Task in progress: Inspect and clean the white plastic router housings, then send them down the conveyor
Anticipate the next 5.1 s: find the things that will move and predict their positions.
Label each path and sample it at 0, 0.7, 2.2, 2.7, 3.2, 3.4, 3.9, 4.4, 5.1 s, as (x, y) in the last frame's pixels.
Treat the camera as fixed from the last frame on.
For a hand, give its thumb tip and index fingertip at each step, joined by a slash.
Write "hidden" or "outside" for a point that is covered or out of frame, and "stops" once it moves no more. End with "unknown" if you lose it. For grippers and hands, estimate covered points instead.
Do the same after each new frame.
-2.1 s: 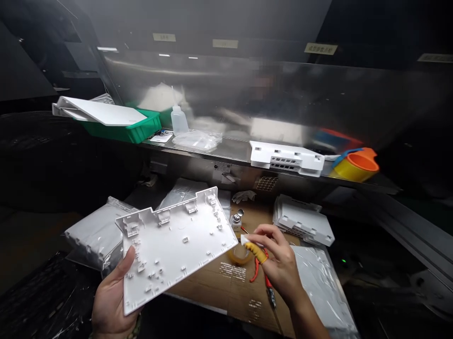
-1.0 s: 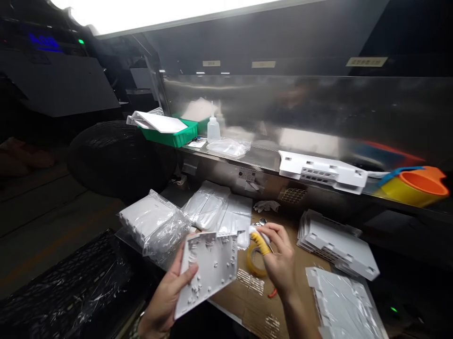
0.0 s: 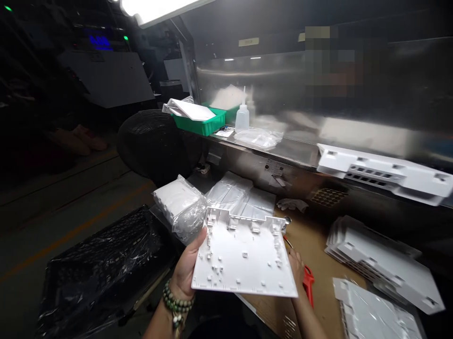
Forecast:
white plastic router housing: (243, 254) (237, 248) hidden hidden (268, 294) (304, 304) (327, 331) (276, 272) (269, 261)
red air blow gun: (307, 279) (309, 279) outside (323, 289) (304, 275) stops
clear plastic bag: (259, 204) (259, 204) (259, 204) (259, 204) (259, 204) (259, 204) (261, 212) stops
left hand: (210, 228)/(226, 220) (199, 223)/(222, 216) unknown
right hand: (282, 257)/(278, 249) (310, 288)/(310, 288) outside (330, 286)/(322, 285) (316, 319)/(300, 310) outside/(342, 338) outside (296, 299)/(291, 290) (274, 284)/(277, 274)

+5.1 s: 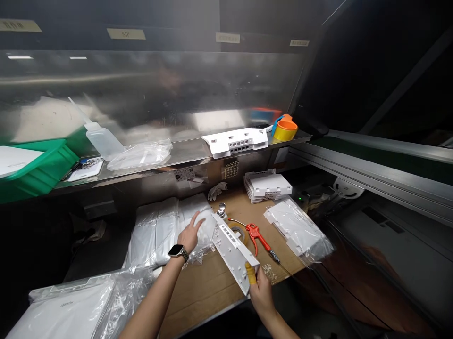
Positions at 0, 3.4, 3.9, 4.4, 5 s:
white plastic router housing: hidden (247, 247) (230, 257) (235, 251) (205, 265)
right hand: (247, 267)/(244, 254) (296, 225)/(292, 214) (265, 226)/(258, 220) (266, 224)/(256, 219) (243, 226)/(235, 224)

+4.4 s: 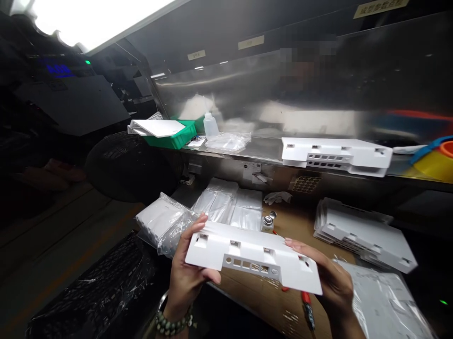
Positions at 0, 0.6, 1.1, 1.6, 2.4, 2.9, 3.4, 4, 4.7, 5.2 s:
white plastic router housing: (251, 255) (229, 246) (216, 244) (215, 245) (218, 250) (231, 247) (231, 255) (238, 256) (247, 255) (249, 257)
small white wiping pad: hidden hidden hidden (242, 246) (239, 261) (309, 250) (297, 243) (305, 246) (316, 252) (337, 266)
left hand: (218, 280)/(202, 225) (201, 238)/(208, 230) (183, 250)/(191, 231) (189, 255)/(189, 244) (192, 265)/(193, 238) (175, 234)/(206, 224) (154, 254)/(196, 232) (188, 256)/(204, 237) (222, 267)/(229, 261) (162, 259)/(204, 235)
right hand: (307, 265)/(295, 249) (282, 247)/(274, 238) (268, 245)/(269, 246) (247, 260)/(243, 252) (247, 267)/(244, 264) (310, 238)/(298, 233) (293, 243)/(286, 233) (300, 252)/(294, 240) (321, 245)/(302, 247) (347, 263)/(324, 258)

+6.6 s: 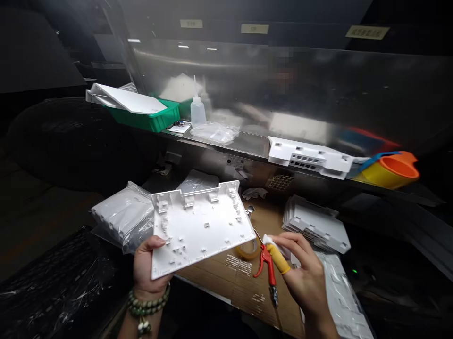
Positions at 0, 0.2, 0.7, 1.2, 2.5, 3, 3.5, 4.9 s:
white plastic router housing: (202, 227) (201, 229) (198, 243) (201, 259) (215, 268) (213, 260) (222, 274) outside
red air blow gun: (267, 259) (267, 259) (267, 259) (267, 259) (267, 259) (271, 260) (275, 261) outside
small white wiping pad: (268, 240) (258, 241) (270, 221) (255, 214) hidden hidden hidden (248, 244)
left hand: (167, 239)/(176, 207) (163, 244)/(167, 211) (159, 259)/(165, 228) (164, 276)/(175, 240) (180, 289)/(191, 237) (162, 260)/(190, 233) (196, 282)/(201, 264) outside
right hand: (269, 251)/(264, 243) (269, 249)/(261, 240) (281, 230)/(273, 220) (274, 222)/(261, 211) (257, 244)/(254, 238) (265, 251)/(266, 249) (274, 264)/(273, 263) outside

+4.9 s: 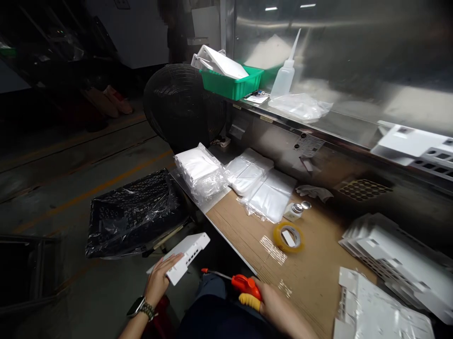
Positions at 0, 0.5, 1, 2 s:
white plastic router housing: (180, 257) (199, 250) (217, 243) (326, 290)
red air blow gun: (244, 285) (268, 310) (336, 269) hidden
right hand: (240, 298)/(248, 299) (251, 327)/(257, 321) (326, 264)/(325, 265) outside/(357, 323)

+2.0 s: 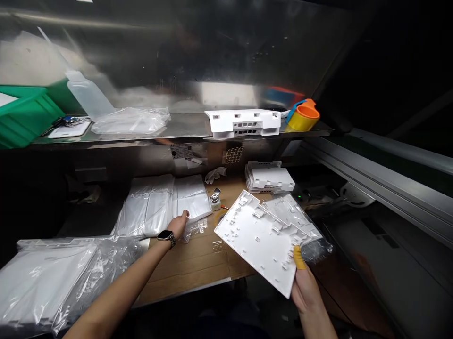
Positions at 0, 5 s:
right hand: (294, 245)/(281, 239) (409, 249)/(397, 229)

